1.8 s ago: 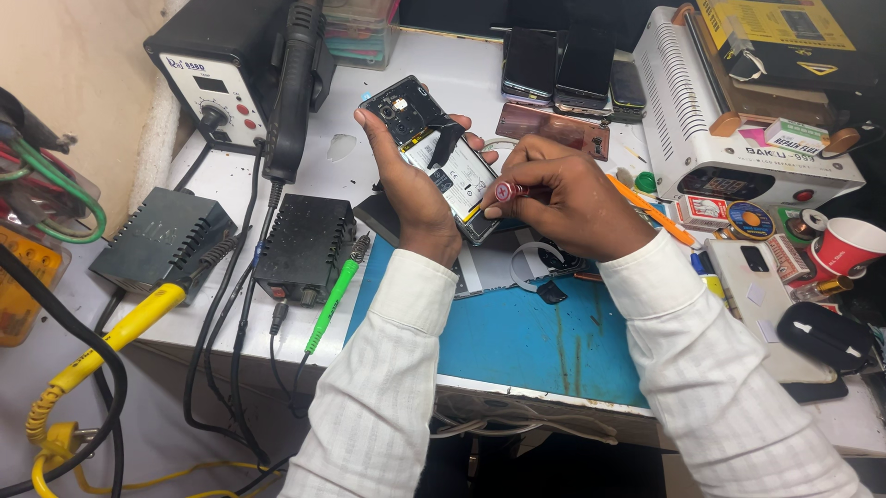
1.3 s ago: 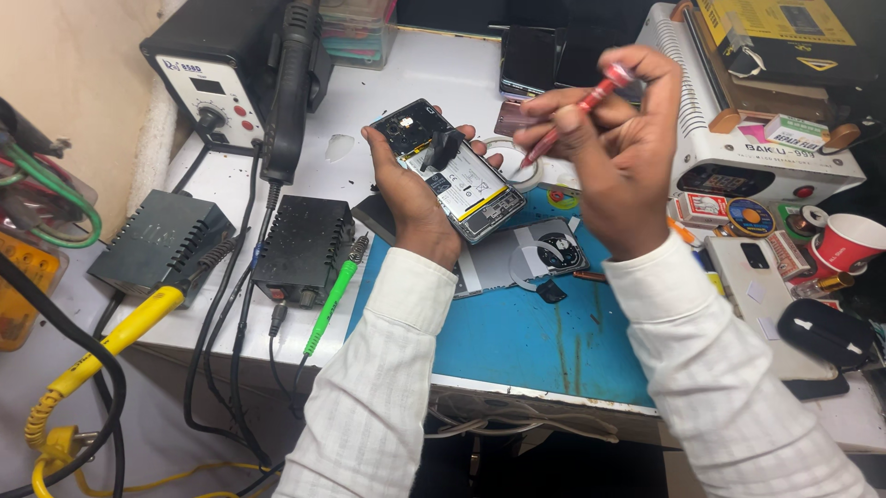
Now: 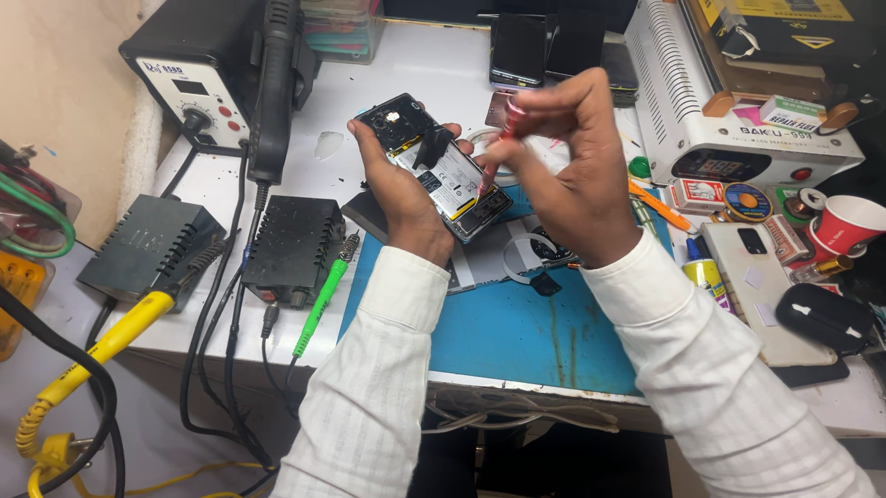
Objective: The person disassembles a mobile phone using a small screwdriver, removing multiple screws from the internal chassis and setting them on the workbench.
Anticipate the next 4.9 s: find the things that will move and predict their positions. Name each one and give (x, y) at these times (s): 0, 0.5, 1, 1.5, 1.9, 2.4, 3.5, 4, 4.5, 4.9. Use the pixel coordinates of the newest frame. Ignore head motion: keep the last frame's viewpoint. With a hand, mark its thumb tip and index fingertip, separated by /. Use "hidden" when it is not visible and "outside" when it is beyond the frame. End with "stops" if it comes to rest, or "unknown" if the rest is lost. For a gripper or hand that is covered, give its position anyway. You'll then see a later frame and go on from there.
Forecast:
opened smartphone with exposed battery: (431, 167) (429, 170) (381, 152) (381, 151) (401, 152) (488, 175) (495, 186) stops
red precision screwdriver: (500, 148) (503, 150) (541, 123) (477, 187) (500, 189) (542, 193) (556, 240) (622, 168) (595, 182) (590, 183)
left hand: (346, 128)/(422, 114) (340, 136)/(421, 126) (290, 147)/(359, 102) (288, 143)/(357, 95) (306, 127)/(381, 87) (416, 103)/(500, 106) (434, 118)/(509, 129) (436, 124)/(512, 126) stops
right hand: (498, 139)/(533, 102) (496, 143)/(535, 103) (522, 136)/(531, 114) (461, 198)/(460, 182) (470, 190)/(476, 170) (541, 210)/(550, 193) (552, 254)/(542, 234) (620, 160)/(682, 126) (579, 191)/(645, 152) (572, 194)/(638, 155)

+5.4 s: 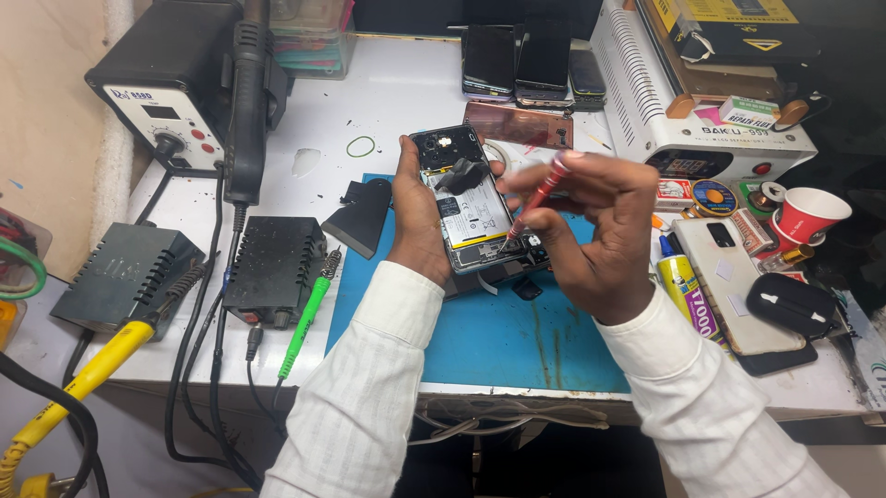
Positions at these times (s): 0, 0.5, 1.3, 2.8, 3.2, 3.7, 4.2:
opened smartphone with exposed battery: (465, 199) (464, 199) (461, 198) (476, 184) (453, 178) (374, 167) (388, 172)
red precision screwdriver: (537, 198) (531, 193) (523, 193) (535, 171) (531, 149) (479, 186) hidden
left hand: (403, 142)/(476, 141) (394, 142)/(471, 141) (390, 140)/(465, 140) (430, 126)/(504, 153) (454, 143)/(470, 140) (349, 134)/(358, 98) (367, 136)/(379, 105)
right hand: (525, 211)/(576, 160) (517, 193)/(554, 144) (528, 192)/(559, 154) (489, 177)/(518, 214) (492, 154)/(510, 193) (459, 205)/(463, 189) (430, 214)/(426, 179)

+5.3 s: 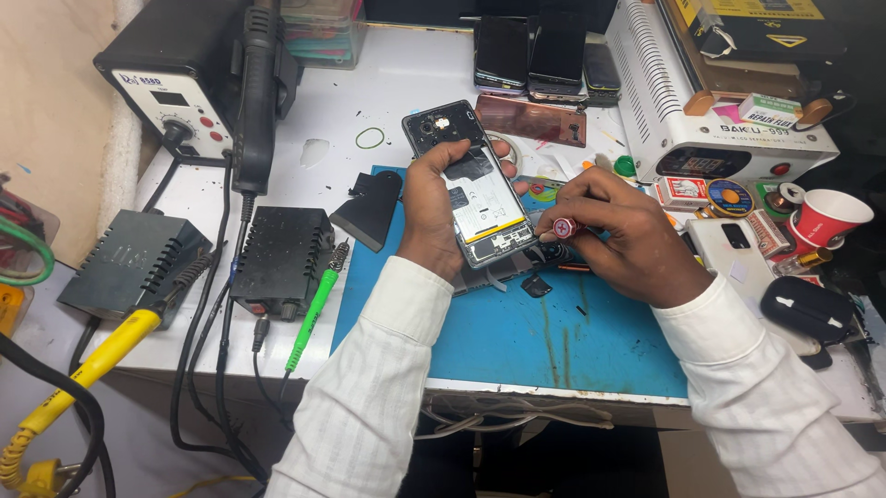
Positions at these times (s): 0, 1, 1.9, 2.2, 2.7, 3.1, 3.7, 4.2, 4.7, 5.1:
opened smartphone with exposed battery: (471, 184) (474, 189) (469, 188) (466, 186) (459, 185) (457, 181) (448, 176) (431, 149) (420, 142) (419, 143)
red precision screwdriver: (565, 227) (632, 155) (582, 180) (574, 183) (575, 180) (571, 173) (555, 153) (514, 185) (513, 183) (500, 200)
left hand: (458, 142)/(501, 143) (462, 146)/(492, 141) (459, 148)/(480, 131) (455, 146)/(479, 136) (445, 146)/(466, 127) (444, 144)/(463, 126) (430, 140)/(449, 114) (411, 109)/(444, 86) (401, 103)/(426, 82) (400, 108)/(422, 85)
right hand: (561, 239)/(543, 227) (628, 149)/(684, 115) (580, 182)/(629, 139) (577, 166)/(614, 131) (566, 175)/(618, 137) (573, 176)/(623, 137) (535, 164)/(585, 103) (501, 199)/(498, 185) (511, 200)/(497, 185) (486, 218)/(485, 200)

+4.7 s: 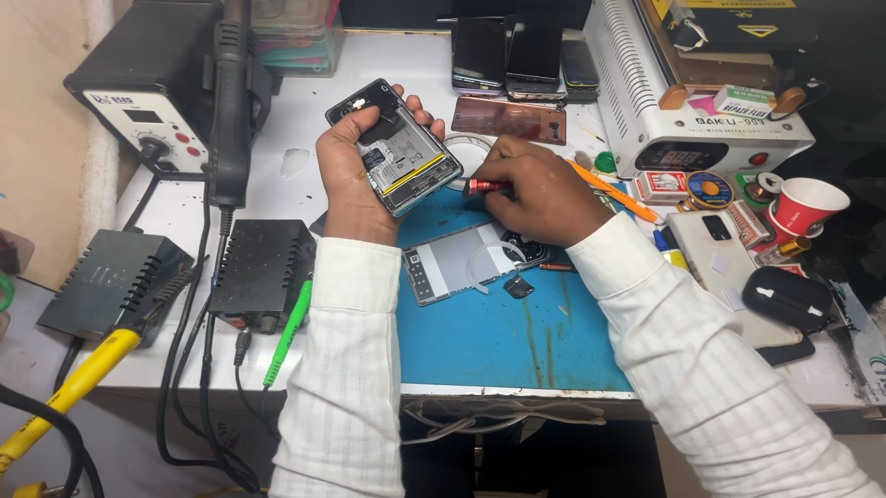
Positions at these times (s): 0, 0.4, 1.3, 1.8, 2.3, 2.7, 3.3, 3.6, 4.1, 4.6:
opened smartphone with exposed battery: (395, 148) (394, 149) (415, 160) (421, 160) (445, 172) (461, 170) stops
red precision screwdriver: (490, 185) (478, 203) (463, 201) (466, 205) (465, 146) (514, 135) (496, 153) (493, 157) (472, 169) (476, 169)
left hand: (373, 110)/(397, 88) (372, 115)/(393, 91) (381, 99)/(415, 104) (356, 102)/(419, 114) (367, 109)/(441, 117) (391, 110)/(452, 113) (395, 113)/(468, 118) (395, 113)/(467, 115) (395, 116)/(460, 113) (393, 118)/(457, 116)
right hand: (488, 202)/(474, 187) (465, 221)/(463, 203) (453, 230)/(447, 214) (466, 222)/(440, 214) (475, 171)/(448, 148) (508, 126)/(561, 70) (488, 148)/(530, 96) (482, 152)/(524, 100) (473, 166)/(500, 120) (487, 165)/(511, 129)

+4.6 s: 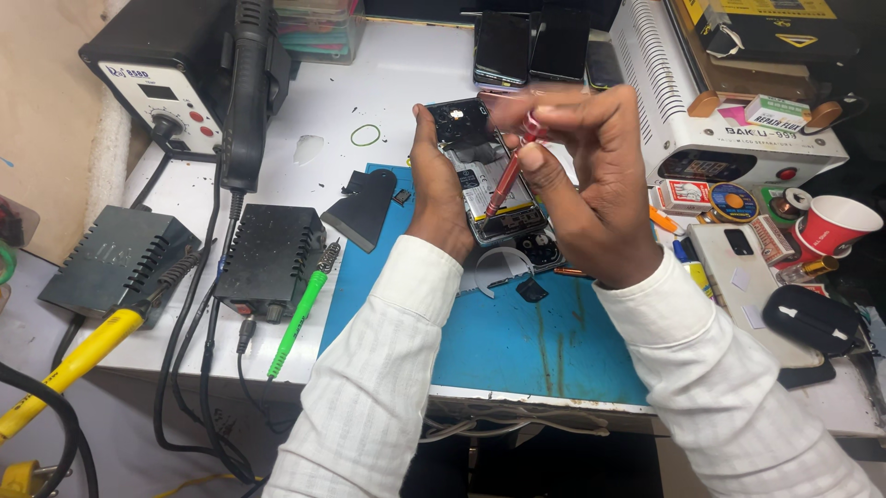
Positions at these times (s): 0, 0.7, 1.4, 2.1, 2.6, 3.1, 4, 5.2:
opened smartphone with exposed battery: (482, 170) (482, 169) (408, 141) (397, 138) (416, 141) (432, 140) (431, 131) (436, 142)
red precision screwdriver: (511, 170) (522, 171) (522, 174) (511, 192) (491, 199) (544, 140) (548, 157) (530, 168)
left hand: (418, 111)/(484, 113) (417, 109)/(481, 113) (323, 109)/(403, 83) (309, 113)/(386, 79) (326, 102)/(409, 78) (345, 80)/(436, 66) (344, 75)/(437, 43) (352, 86)/(439, 64)
right hand: (523, 167)/(551, 130) (504, 180)/(556, 121) (508, 179)/(513, 165) (495, 211)/(496, 196) (484, 217)/(488, 197) (519, 158)/(521, 149) (516, 178)/(518, 169) (529, 175)/(511, 167)

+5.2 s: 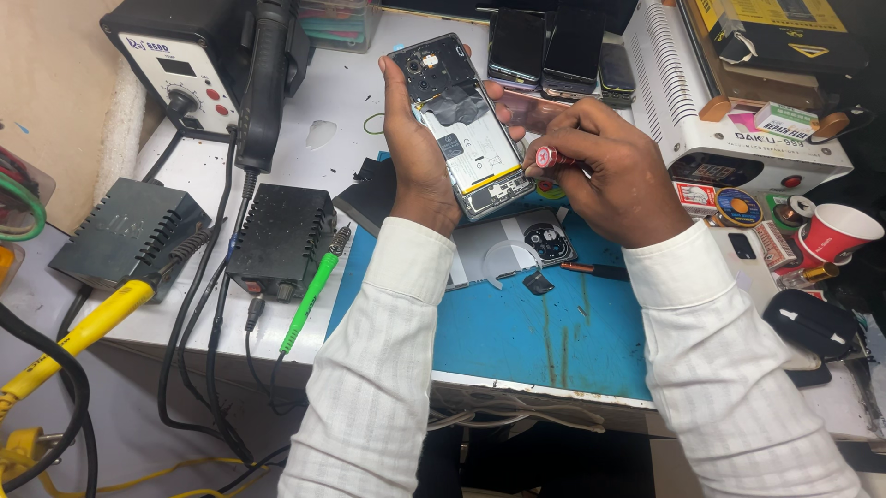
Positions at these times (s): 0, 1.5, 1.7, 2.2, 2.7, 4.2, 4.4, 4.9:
opened smartphone with exposed battery: (460, 129) (469, 140) (472, 141) (477, 142) (477, 141) (483, 148) stops
red precision screwdriver: (552, 158) (618, 108) (606, 117) (609, 114) (606, 118) (589, 122) stops
left hand: (381, 68)/(468, 51) (393, 84)/(479, 77) (396, 85)/(480, 77) (401, 84)/(484, 76) (402, 83)/(484, 77) (411, 87)/(495, 86) (414, 87)/(497, 86) (419, 90)/(500, 87)
right hand: (551, 165)/(534, 156) (609, 94)/(686, 61) (589, 108)/(665, 71) (588, 108)/(666, 65) (590, 111)/(661, 74) (591, 117)/(627, 81) (594, 116)/(638, 78) (580, 124)/(630, 76)

